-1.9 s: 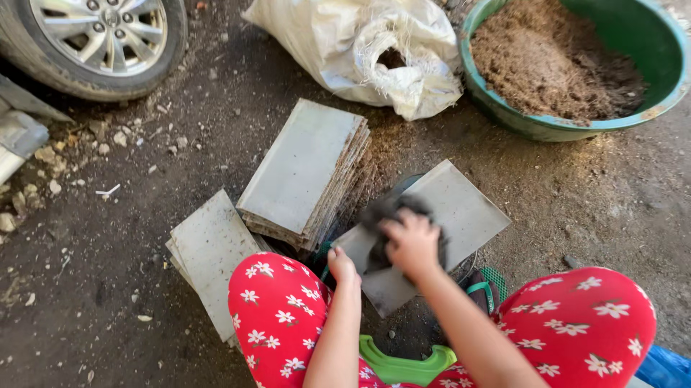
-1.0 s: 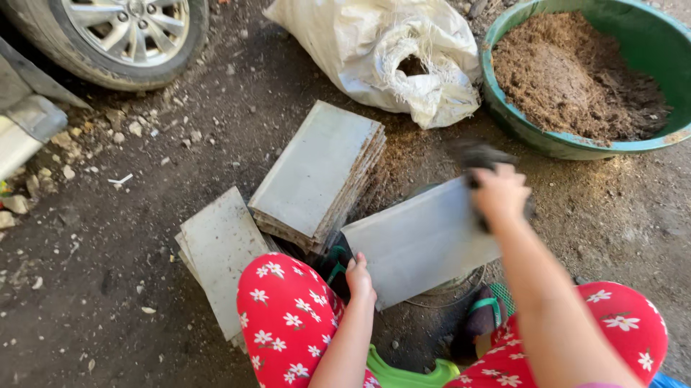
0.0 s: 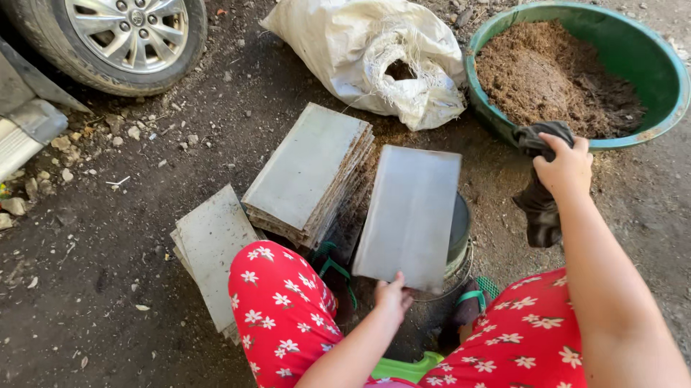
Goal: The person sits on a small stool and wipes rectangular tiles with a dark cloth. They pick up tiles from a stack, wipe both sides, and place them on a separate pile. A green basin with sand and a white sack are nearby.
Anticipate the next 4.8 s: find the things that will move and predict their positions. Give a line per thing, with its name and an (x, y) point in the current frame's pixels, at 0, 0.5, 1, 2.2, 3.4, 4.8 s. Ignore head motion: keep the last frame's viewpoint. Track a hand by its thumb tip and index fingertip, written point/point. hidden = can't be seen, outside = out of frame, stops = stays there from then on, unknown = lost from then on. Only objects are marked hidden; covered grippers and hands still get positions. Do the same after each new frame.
dark cloth: (541, 181) (545, 166) (546, 166) (526, 164) (388, 193) (578, 200)
gray rectangular tile: (409, 218) (425, 211) (421, 222) (414, 230) (415, 230) (422, 205)
left hand: (401, 272)/(399, 275) (412, 171)/(402, 175) (389, 169)/(374, 159) (360, 266)/(357, 262) (359, 254)/(354, 251) (343, 204)/(340, 198)
right hand: (538, 157)/(542, 132) (557, 155)/(563, 129) (550, 157)/(556, 131) (503, 181)/(502, 171) (395, 232)/(380, 224) (564, 182)/(560, 165)

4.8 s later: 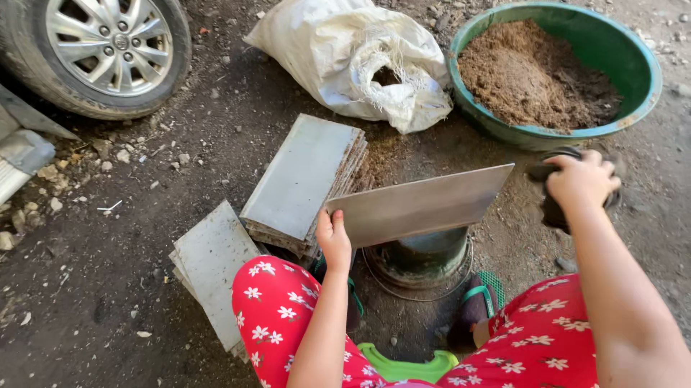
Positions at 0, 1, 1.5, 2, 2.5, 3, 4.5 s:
dark cloth: (570, 191) (625, 68) (550, 94) (480, 223) (523, 210) (512, 211) (436, 190)
gray rectangular tile: (419, 207) (459, 172) (469, 166) (471, 168) (470, 200) (424, 222) (422, 225)
left hand: (340, 212)/(337, 207) (379, 205)/(342, 196) (487, 127)/(484, 89) (479, 134)/(474, 107) (432, 189)/(439, 192) (355, 229)/(370, 209) (372, 253)/(367, 251)
right hand: (555, 174)/(549, 157) (528, 107)/(529, 92) (531, 104)/(532, 87) (487, 191)/(491, 182) (525, 209)/(533, 198) (514, 216)/(517, 199) (448, 207)/(437, 196)

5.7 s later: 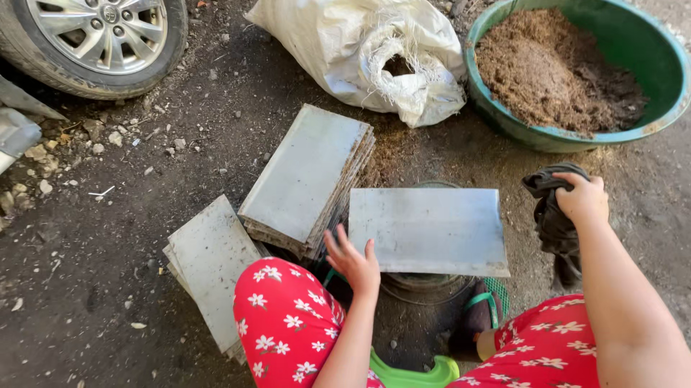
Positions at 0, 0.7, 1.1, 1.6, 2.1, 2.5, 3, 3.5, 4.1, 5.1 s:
dark cloth: (555, 216) (570, 187) (572, 181) (473, 215) (435, 200) (444, 156) (474, 175) (478, 196) (407, 251) (531, 198)
gray rectangular tile: (428, 231) (435, 233) (444, 233) (429, 230) (422, 227) (422, 243) (422, 243) (419, 244) (429, 235) (405, 219)
left hand: (370, 244)/(338, 232) (388, 239)/(377, 223) (421, 264)/(382, 254) (375, 258)/(367, 253) (395, 280)/(391, 276) (382, 277)/(367, 269) (379, 277)/(360, 269) (376, 274)/(364, 267) (367, 261)/(364, 252) (329, 263)/(326, 254)
right hand: (557, 187)/(554, 171) (599, 180)/(596, 156) (626, 164)/(628, 137) (499, 206)/(480, 187) (444, 223)/(435, 210) (448, 187)/(437, 177) (460, 181)/(459, 171) (462, 207)/(460, 198) (396, 281)/(384, 271) (537, 187)/(537, 170)

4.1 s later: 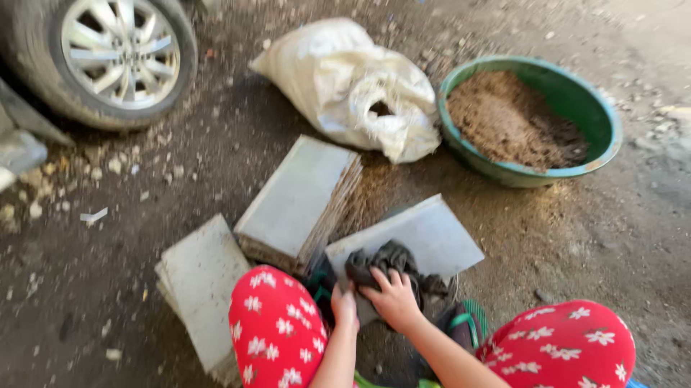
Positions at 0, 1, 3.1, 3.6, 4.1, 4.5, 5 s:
dark cloth: (389, 267) (494, 219) (438, 247) (434, 234) stops
gray rectangular tile: (408, 253) (385, 229) hidden hidden hidden hidden hidden
gray rectangular tile: (296, 194) (296, 194) (296, 194) (296, 194) (301, 189) (299, 166) (331, 135)
left hand: (352, 277)/(349, 270) (318, 268)/(315, 260) (253, 206)/(244, 207) (246, 222)/(244, 222) (247, 213)/(240, 219) (229, 154)/(227, 159) (307, 63)/(294, 56)
right hand: (378, 290)/(367, 280) (496, 205)/(495, 191) unknown

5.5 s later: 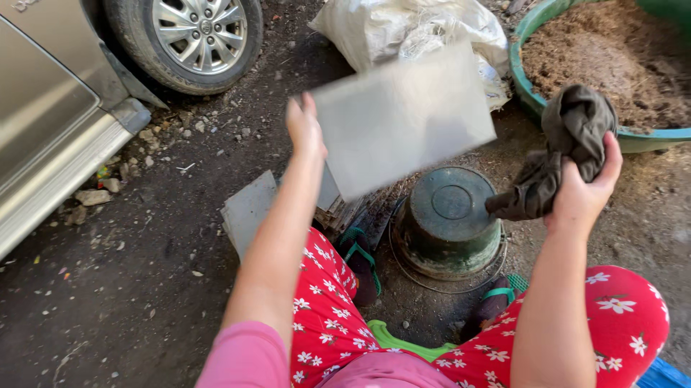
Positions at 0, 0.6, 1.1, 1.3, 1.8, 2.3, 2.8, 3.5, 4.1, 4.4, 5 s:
dark cloth: (561, 149) (401, 215) (613, 183) (549, 141) (447, 159) (386, 178) (590, 154) (592, 176) (588, 166) (452, 156) (572, 171)
gray rectangular tile: (402, 121) (443, 206) (434, 208) (433, 207) (437, 212) (447, 214) (433, 210) (436, 196) (449, 210) (450, 220) (440, 220)
left hand: (307, 90)/(299, 94) (360, 196)/(362, 201) (360, 190)/(359, 199) (361, 207)/(355, 214) (386, 239)/(382, 231) (390, 233)/(386, 224) (413, 257)/(409, 253) (411, 149)/(410, 114) (410, 177)/(382, 163) (383, 213)/(376, 218) (374, 238)/(374, 240)
right hand: (562, 158)/(603, 132) (391, 238)/(385, 212) (589, 184)/(598, 158) (539, 154)/(541, 124) (451, 174)/(438, 163) (395, 193)/(381, 184) (581, 155)/(582, 128) (597, 171)/(603, 140) (592, 163)/(598, 133) (454, 178)/(445, 155) (537, 153)/(538, 141)

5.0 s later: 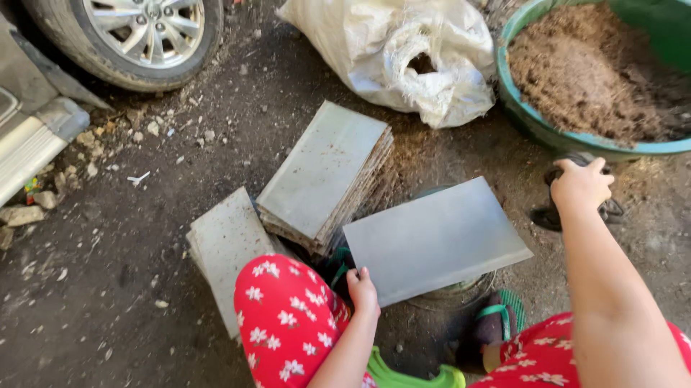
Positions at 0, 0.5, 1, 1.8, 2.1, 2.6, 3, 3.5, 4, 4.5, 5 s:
dark cloth: (574, 194) (465, 220) (560, 166) (574, 211) (508, 244) outside (582, 117) (569, 139) (550, 223) (577, 230) (498, 174)
gray rectangular tile: (435, 241) (436, 233) (437, 227) (437, 208) (432, 204) (522, 141) (472, 186) (484, 182) (525, 175) (449, 225) (430, 228)
left hand: (365, 262)/(365, 263) (370, 260)/(370, 260) (363, 205)/(364, 204) (349, 194)/(351, 192) (350, 201)/(353, 200) (407, 208)/(408, 197) (451, 174)/(450, 134) (474, 140)/(478, 106) (490, 130)/(498, 124) (386, 254)/(408, 244) (395, 187)/(401, 178)
right hand: (542, 177)/(541, 163) (466, 248)/(456, 235) (579, 166)/(580, 133) (587, 201)/(586, 175) (514, 215)/(518, 189) outside/(679, 84) (531, 129)/(526, 122) (588, 153)/(597, 124) (574, 222)/(588, 201) (602, 232)/(629, 217) (544, 167)/(531, 164)

